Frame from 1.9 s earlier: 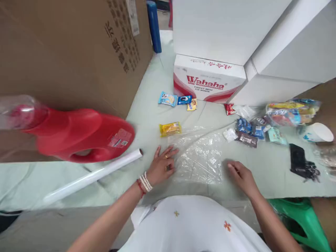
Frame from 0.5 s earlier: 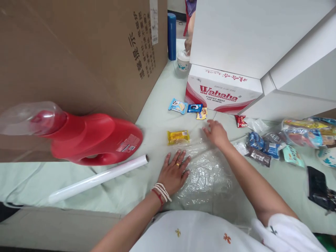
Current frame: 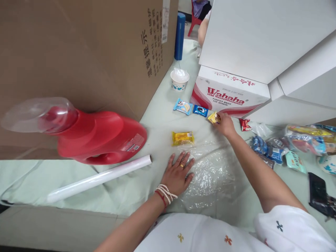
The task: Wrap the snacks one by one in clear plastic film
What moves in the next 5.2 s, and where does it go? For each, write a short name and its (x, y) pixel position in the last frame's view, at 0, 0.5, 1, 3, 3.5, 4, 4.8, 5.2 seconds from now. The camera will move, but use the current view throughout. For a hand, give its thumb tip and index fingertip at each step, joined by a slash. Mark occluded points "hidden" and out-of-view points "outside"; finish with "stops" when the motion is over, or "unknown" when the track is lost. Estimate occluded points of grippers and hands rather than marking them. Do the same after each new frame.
small yellow cookie packet: (213, 118) (200, 113) (205, 125) (211, 173) (211, 173) (211, 173) (219, 173) (209, 169)
dark blue Oreo packet: (200, 111) (197, 112) (201, 125) (208, 167) (208, 167) (208, 167) (208, 167) (204, 170)
blue and yellow snack bundle: (334, 132) (334, 132) (334, 132) (330, 127) (326, 121) (326, 121) hidden hidden
right hand: (214, 123)/(215, 114) (202, 119)/(203, 109) (205, 131)/(206, 121) outside (311, 129)/(313, 127) outside (224, 177)/(217, 166) (215, 174)/(205, 162)

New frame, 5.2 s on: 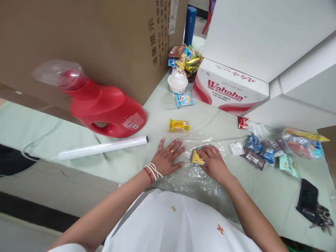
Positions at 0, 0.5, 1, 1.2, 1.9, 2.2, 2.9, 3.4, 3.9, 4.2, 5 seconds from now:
large clear plastic film sheet: (195, 168) (195, 168) (195, 161) (195, 151) (195, 146) (193, 146) (197, 154) (196, 155) (203, 154) (197, 155) (212, 158)
small yellow cookie packet: (198, 158) (195, 160) (195, 159) (195, 159) (195, 156) (199, 155) (196, 153) (194, 154) (200, 153) (198, 154) (218, 154)
dark blue Oreo packet: (193, 157) (187, 158) (188, 156) (188, 156) hidden hidden hidden (188, 162) hidden hidden (212, 160)
left hand: (183, 164)/(186, 147) (172, 161)/(180, 150) (168, 173)/(172, 174) (171, 154)/(168, 160) (184, 163)/(193, 158) (193, 163)/(199, 158) (187, 168)/(194, 165) (184, 156)/(179, 156) (197, 153)/(196, 157) (197, 154)/(190, 146) (204, 172)/(214, 159)
right hand: (203, 163)/(195, 150) (202, 171)/(196, 157) (215, 183)/(210, 182) (217, 165)/(214, 167) (200, 159)/(193, 156) (201, 140)/(200, 131) (201, 163)/(194, 163) (199, 166)/(195, 166) (200, 166)/(192, 164) (208, 160)/(203, 155) (216, 159)/(212, 153)

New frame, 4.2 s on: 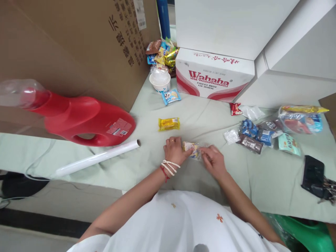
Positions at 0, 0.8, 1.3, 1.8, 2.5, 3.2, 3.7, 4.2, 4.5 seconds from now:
large clear plastic film sheet: (192, 150) (207, 150) (284, 163) (272, 153) stops
small yellow cookie packet: (191, 149) (209, 146) (289, 162) (279, 152) stops
dark blue Oreo packet: hidden (205, 152) (282, 163) (271, 153) stops
small crumpled clear plastic film: (232, 137) (232, 137) (232, 137) (232, 137) (210, 147) (192, 162) (193, 162) (188, 162) (198, 155)
left hand: (191, 149)/(183, 142) (199, 165)/(205, 151) (163, 167)/(164, 163) (155, 172)/(155, 166) (177, 160)/(178, 159) (183, 158)/(182, 161) (184, 152)/(188, 155) (190, 152)/(188, 154) (187, 150)/(186, 154)
right hand: (202, 154)/(197, 149) (209, 151)/(206, 145) (294, 162)/(294, 161) (288, 149)/(287, 150) (218, 146)/(215, 147) (211, 156)/(206, 155) (194, 157)/(193, 156) (194, 156)/(196, 156) (203, 154)/(205, 154)

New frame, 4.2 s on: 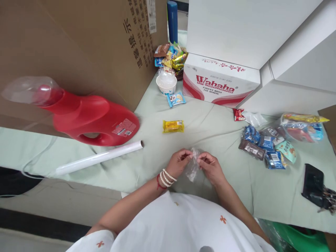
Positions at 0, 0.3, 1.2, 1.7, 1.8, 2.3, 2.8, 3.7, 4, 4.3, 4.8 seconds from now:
small crumpled clear plastic film: (193, 165) (202, 159) (198, 158) (193, 152) (195, 151) (191, 155) (197, 145) (199, 152) (200, 149) (200, 146) (200, 145)
left hand: (194, 156)/(192, 158) (192, 154)/(190, 157) (191, 155)/(187, 147) (186, 149)/(180, 151) (183, 145)/(178, 148) (183, 141)/(178, 151) (178, 134)/(170, 137) (190, 158)/(186, 160) (193, 157)/(188, 159) (195, 159)/(191, 161) (191, 153)/(191, 156)
right hand: (198, 159)/(200, 160) (208, 158)/(209, 158) (208, 157)/(208, 158) (217, 155)/(219, 156) (219, 157)/(221, 159) (201, 162)/(201, 154) (210, 150)/(208, 152) (212, 152)/(212, 155) (213, 158)/(211, 157) (195, 164)/(195, 163) (198, 162)/(198, 165)

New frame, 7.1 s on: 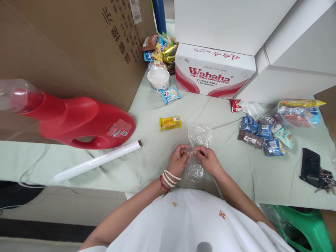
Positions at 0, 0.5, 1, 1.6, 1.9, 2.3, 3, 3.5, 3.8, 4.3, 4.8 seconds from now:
left hand: (192, 152)/(189, 148) (194, 146)/(191, 149) (195, 149)/(192, 152) (194, 150)/(191, 153) (198, 155)/(194, 156) (196, 152)/(196, 157) (195, 150)/(194, 153) (195, 156)/(196, 154) (194, 155)/(193, 155) (194, 152)/(194, 153) (193, 151)/(191, 154)
right hand: (194, 152)/(194, 156) (194, 153)/(195, 157) (197, 146)/(199, 151) (198, 146)/(199, 151) (199, 145)/(201, 150) (200, 151)/(202, 154) (198, 154)/(196, 155) stops

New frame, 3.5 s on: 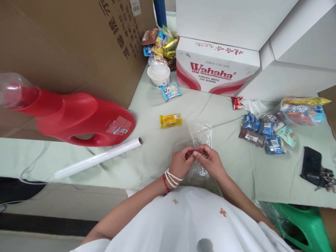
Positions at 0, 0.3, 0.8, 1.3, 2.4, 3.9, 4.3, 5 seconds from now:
small crumpled clear plastic film: (201, 148) (201, 150) (201, 151) (200, 151) (197, 149) (192, 149) (194, 152) (196, 158)
left hand: (196, 154)/(197, 152) (195, 153)/(194, 153) (195, 150)/(194, 151) (194, 149)/(192, 152) (191, 148)/(190, 152) (182, 143)/(181, 151) (181, 140)/(178, 149) (189, 144)/(178, 152)
right hand: (195, 152)/(195, 153) (196, 151)/(195, 155) (197, 151)/(196, 154) (197, 151)/(196, 154) (201, 148)/(199, 151) (200, 149)/(199, 147) (208, 143)/(208, 143) (201, 155)/(199, 148)

